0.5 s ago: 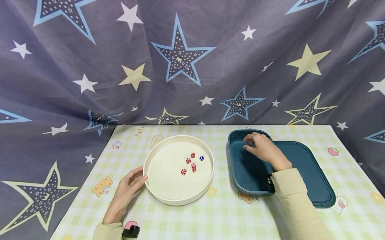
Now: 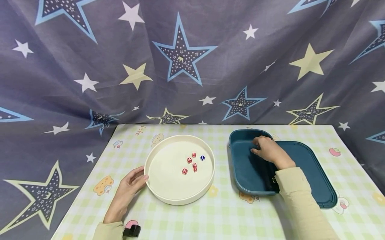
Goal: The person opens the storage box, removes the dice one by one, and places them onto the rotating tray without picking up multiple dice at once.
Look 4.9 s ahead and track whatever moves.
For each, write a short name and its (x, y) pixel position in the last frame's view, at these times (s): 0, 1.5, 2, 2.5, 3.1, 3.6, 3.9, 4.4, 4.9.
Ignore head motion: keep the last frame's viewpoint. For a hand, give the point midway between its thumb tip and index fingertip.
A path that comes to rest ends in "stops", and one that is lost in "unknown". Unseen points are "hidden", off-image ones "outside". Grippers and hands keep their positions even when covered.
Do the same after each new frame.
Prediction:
small red die: hidden hidden hidden (229, 145) (212, 149) (200, 161) (194, 171) (191, 177) (191, 177)
right hand: (245, 147) (244, 153) (237, 149) (225, 147) (208, 150) (196, 161) (190, 169) (186, 174) (192, 166)

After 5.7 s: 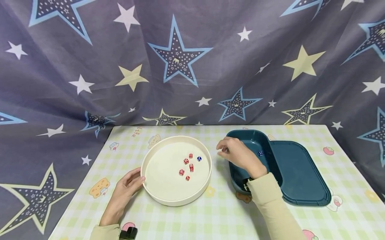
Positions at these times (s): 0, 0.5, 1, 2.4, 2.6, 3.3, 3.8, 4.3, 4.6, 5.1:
small blue die: (260, 153) hidden hidden hidden hidden (227, 154) (213, 155) (201, 160) (198, 163) (194, 168)
right hand: (212, 152) (227, 149) (236, 151) (239, 158) (236, 157) (223, 152) (208, 154) (196, 159) (193, 162) (191, 166)

